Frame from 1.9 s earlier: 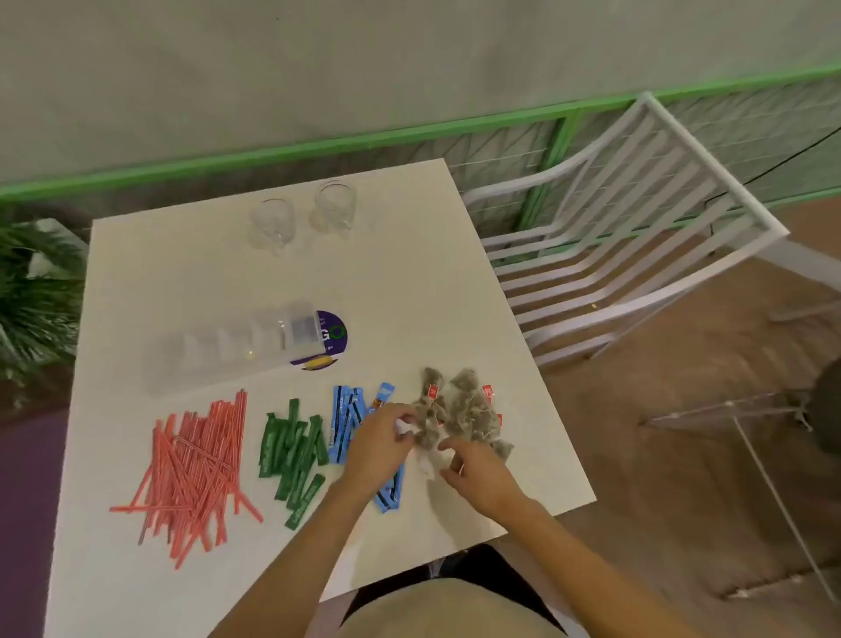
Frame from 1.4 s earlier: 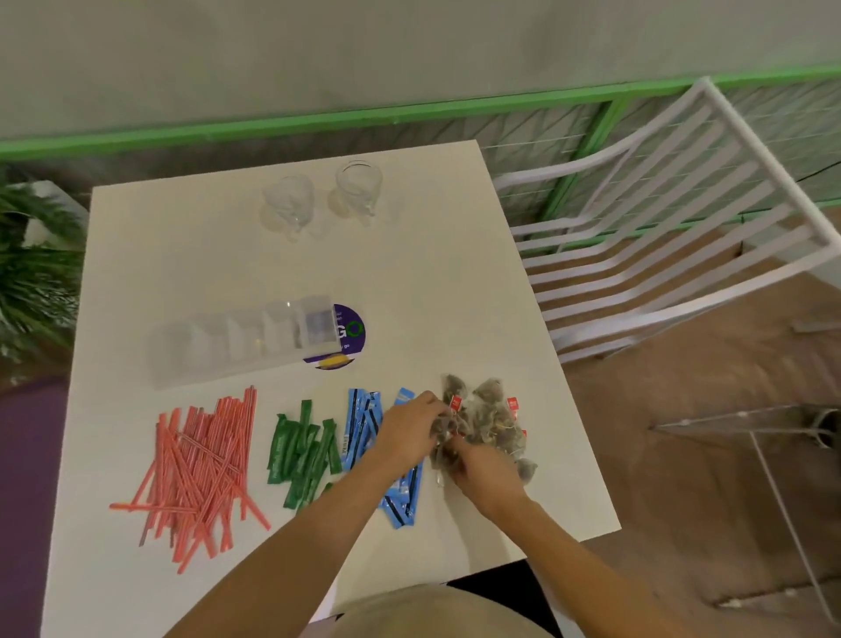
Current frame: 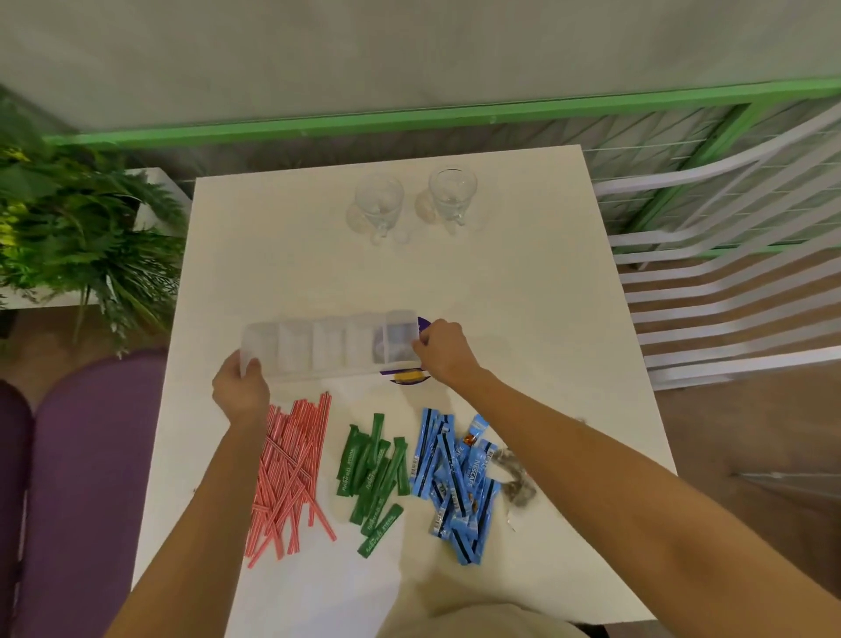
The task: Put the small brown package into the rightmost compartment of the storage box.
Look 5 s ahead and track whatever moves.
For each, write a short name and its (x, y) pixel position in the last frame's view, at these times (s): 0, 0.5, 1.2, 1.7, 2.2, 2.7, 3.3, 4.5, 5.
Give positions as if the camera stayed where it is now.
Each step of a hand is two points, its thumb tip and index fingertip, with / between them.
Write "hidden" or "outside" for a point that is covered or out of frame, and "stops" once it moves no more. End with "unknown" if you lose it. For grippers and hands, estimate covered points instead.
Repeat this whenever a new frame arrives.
clear plastic storage box: (330, 346) (390, 356) stops
small brown tea bag: (507, 462) (507, 462) (507, 462) (517, 458) (492, 395) (464, 346) (464, 347) (464, 347) hidden
small brown tea bag: (519, 492) (519, 492) (519, 492) (519, 492) (518, 486) (539, 450) (480, 344) hidden hidden
small brown tea bag: (524, 420) (524, 420) (524, 420) (524, 420) (524, 420) (524, 420) (524, 420) (484, 379) (458, 351)
left hand: (254, 363)/(247, 353) (304, 378)/(304, 359) (487, 471)/(497, 458) (514, 453)/(522, 454) (484, 393)/(489, 387) (457, 339)/(458, 329) (475, 419)/(469, 405) (469, 392)/(476, 389) (466, 412)/(477, 410)
right hand: (421, 342)/(432, 357) (487, 354)/(496, 372) (538, 480)/(534, 495) (521, 497)/(527, 487) (540, 485)/(540, 494) (558, 447)/(565, 465) (489, 337)/(486, 346) (500, 366)/(498, 372) (511, 355)/(508, 357)

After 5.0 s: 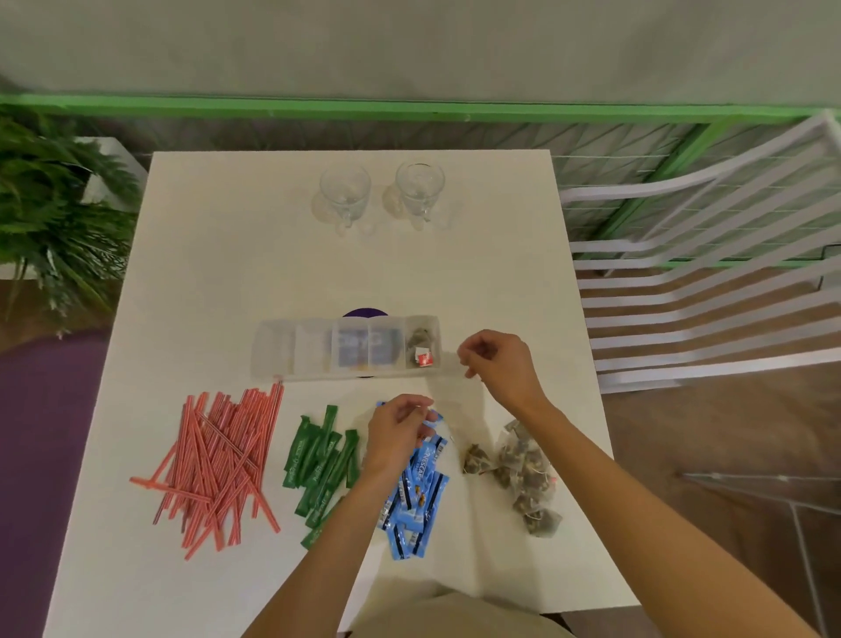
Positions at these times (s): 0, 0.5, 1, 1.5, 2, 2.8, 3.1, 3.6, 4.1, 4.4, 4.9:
small brown tea bag: (476, 460) (480, 465) (484, 468) (430, 359) (430, 350) hidden hidden hidden hidden hidden hidden
small brown tea bag: hidden hidden (518, 471) (506, 463) (494, 444) (416, 352) (425, 351) (429, 350) (435, 352) (435, 352) hidden
small brown tea bag: hidden (519, 427) (519, 427) (519, 427) (521, 428) (523, 428) (519, 427) (515, 433) (500, 427) (480, 410) (421, 337)
left hand: (420, 410)/(431, 408) (488, 480)/(490, 459) (478, 460)/(476, 464) (424, 351)/(425, 353) (456, 426)/(454, 393) (422, 353)/(422, 349) (425, 353)/(418, 340) (427, 349)/(421, 338) (502, 437)/(502, 407) (478, 408)/(482, 399) (420, 338)/(418, 323)
right hand: (467, 356)/(464, 357) (523, 464)/(520, 463) (519, 485)/(516, 457) (511, 463)/(506, 463) (499, 439)/(497, 440) (524, 431)/(525, 416) (528, 437)/(523, 419) (521, 436)/(515, 425) (503, 431)/(501, 430) (510, 426)/(505, 420) (538, 466)/(521, 445)

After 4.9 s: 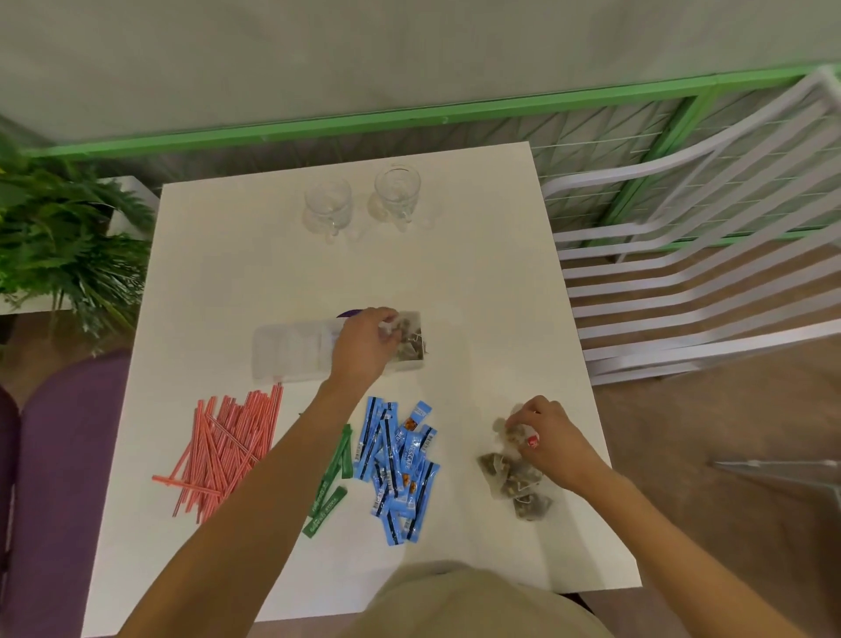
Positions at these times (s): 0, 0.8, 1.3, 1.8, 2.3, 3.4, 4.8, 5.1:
small brown tea bag: (513, 433) (487, 418) (453, 391) (399, 337) (406, 334) (406, 334) hidden hidden
small brown tea bag: (493, 466) (493, 466) (493, 466) (493, 466) (493, 461) (438, 411) (406, 333) (405, 336)
small brown tea bag: (520, 480) (520, 480) (520, 480) (520, 480) (520, 480) (520, 480) (484, 439) (450, 387)
left hand: (397, 329)/(396, 316) (429, 385)/(442, 376) (450, 391)/(454, 382) (404, 335)/(400, 325) (426, 375)/(413, 334) (439, 413)/(440, 395) (416, 361)/(413, 333) (415, 355)/(414, 332)
right hand: (522, 445)/(505, 426) (501, 415)/(499, 414) (483, 406)/(478, 393) (512, 452)/(503, 443) (501, 477)/(481, 445) (460, 438)/(462, 408) (496, 438)/(496, 439) (459, 386)/(460, 384)

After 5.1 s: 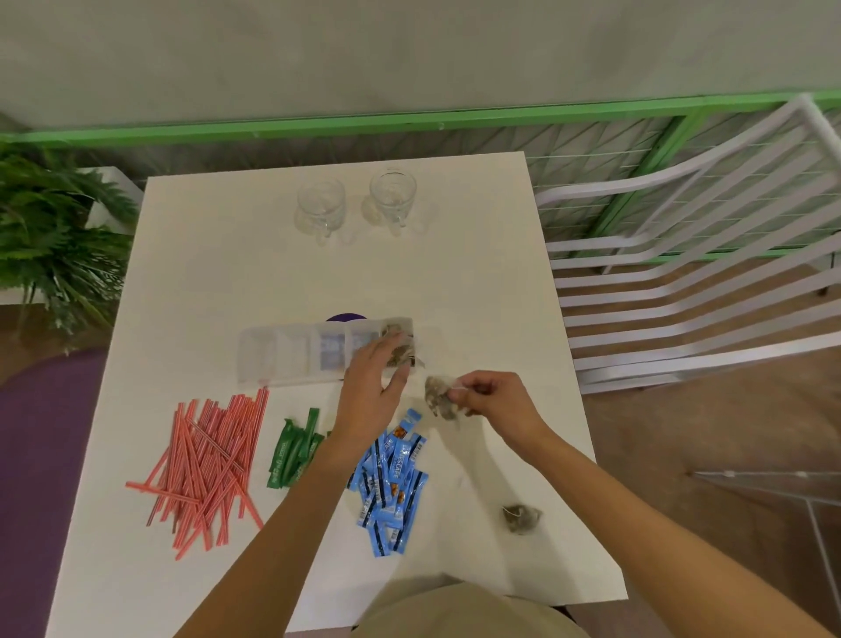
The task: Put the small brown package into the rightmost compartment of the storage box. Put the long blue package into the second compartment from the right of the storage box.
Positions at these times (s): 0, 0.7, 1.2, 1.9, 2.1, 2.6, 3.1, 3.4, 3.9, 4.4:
small brown tea bag: (442, 396) (416, 385) (378, 336) (397, 343) hidden hidden hidden hidden hidden hidden
small brown tea bag: (520, 518) (520, 518) (520, 518) (520, 518) (520, 518) (506, 511) (420, 353) (391, 324) (389, 332) (390, 331)
left hand: (406, 363)/(405, 339) (411, 381)/(412, 366) (387, 340)/(386, 315) (413, 370)/(403, 328) (401, 355)/(412, 331) (394, 368)/(403, 331) (388, 355)/(396, 348) (395, 351)/(395, 342) (394, 368)/(396, 351) (371, 377)/(378, 349)
right hand: (451, 395)/(451, 393) (434, 384)/(432, 378) (455, 419)/(458, 409) (514, 509)/(495, 473) (503, 507)/(496, 476) (526, 509)/(508, 505) (429, 351)/(431, 355) (405, 325)/(405, 324) (396, 322)/(396, 323) (397, 334)/(394, 317)

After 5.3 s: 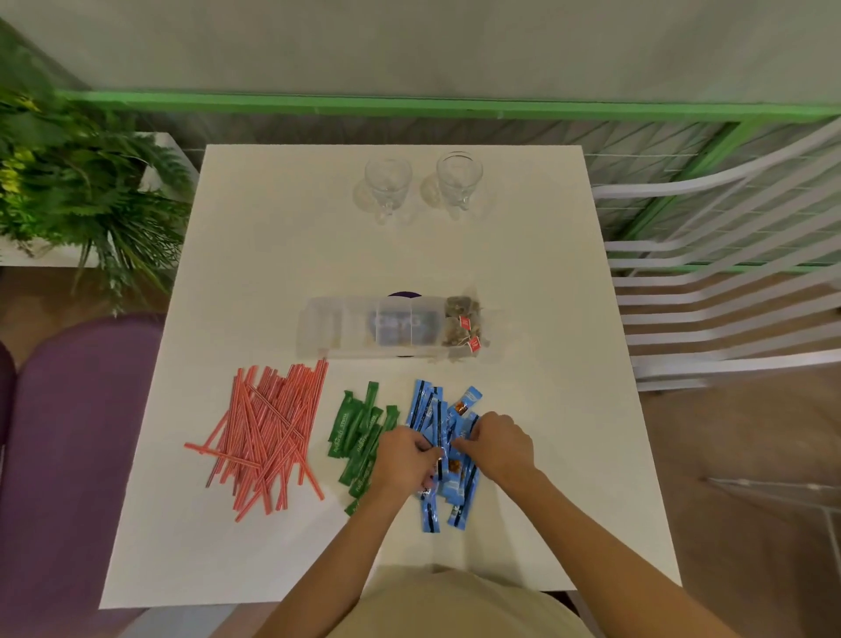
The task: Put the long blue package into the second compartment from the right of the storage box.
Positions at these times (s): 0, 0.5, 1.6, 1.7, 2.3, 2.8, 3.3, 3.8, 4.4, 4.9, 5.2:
long blue sachet: (456, 463) (463, 445) (435, 300) stops
long blue sachet: (436, 441) (431, 441) (413, 356) (412, 354) (421, 336) (420, 300) (420, 303) (430, 313) stops
long blue sachet: (460, 408) (460, 408) (460, 408) (460, 408) (460, 408) (460, 408) (460, 408) (447, 407) (454, 403) (450, 314) (434, 320)
left hand: (440, 451)/(433, 464) (431, 457)/(428, 460) (413, 381)/(408, 365) (412, 379)/(407, 364) (413, 358)/(412, 342) (405, 373)/(403, 368) (403, 387)/(403, 381) (431, 419)/(425, 408) (438, 432)/(432, 423) (424, 431)/(413, 413) (426, 428)/(415, 411)
right hand: (452, 439)/(477, 447) (462, 436)/(472, 448) (440, 303)/(440, 296) (439, 301)/(439, 287) (424, 317)/(428, 317) (425, 288)/(419, 281) (426, 282)/(422, 269) (469, 357)/(463, 367) (456, 396)/(453, 407) (454, 306)/(456, 312) (436, 306)/(437, 302)

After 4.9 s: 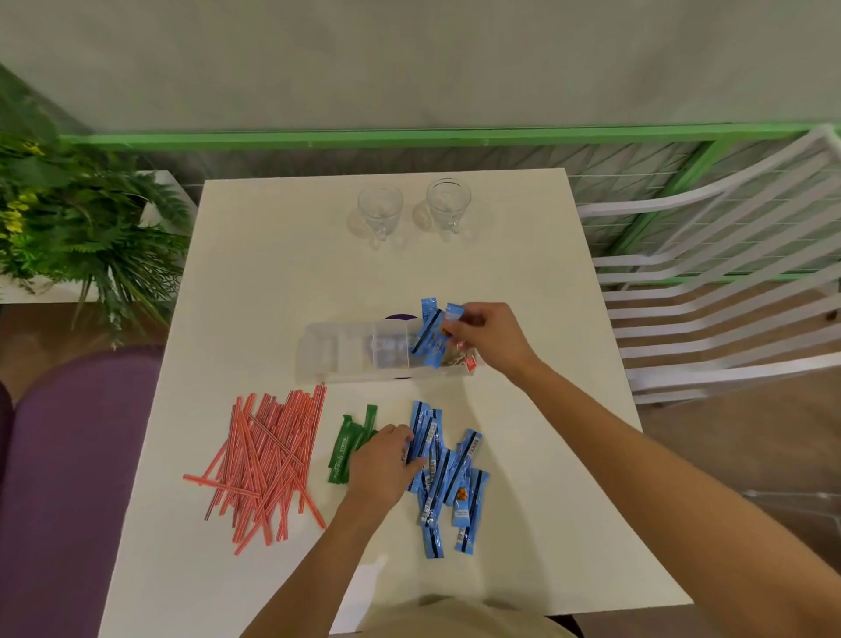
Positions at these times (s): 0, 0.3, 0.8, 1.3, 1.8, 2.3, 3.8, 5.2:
long blue sachet: (444, 334) (429, 340) (431, 336) (416, 334) (416, 334) (416, 334) (416, 334) hidden
long blue sachet: (413, 429) (418, 425) (417, 427) (417, 404) (428, 330) stops
long blue sachet: (427, 445) (427, 445) (427, 445) (427, 445) (427, 445) (408, 426) (429, 383) (411, 340)
left hand: (425, 452)/(413, 434) (426, 449)/(415, 432) (422, 446)/(418, 440) (422, 413)/(416, 410) (414, 425)/(416, 422) (406, 431)/(411, 428) (419, 423)/(418, 419) (446, 426)/(427, 424)
right hand: (449, 326)/(450, 332) (431, 327)/(432, 322) (441, 334)/(432, 329) (418, 370)/(426, 377) (430, 322)/(431, 321) (433, 332)/(432, 333) (430, 367)/(439, 368) (473, 400)/(470, 409)

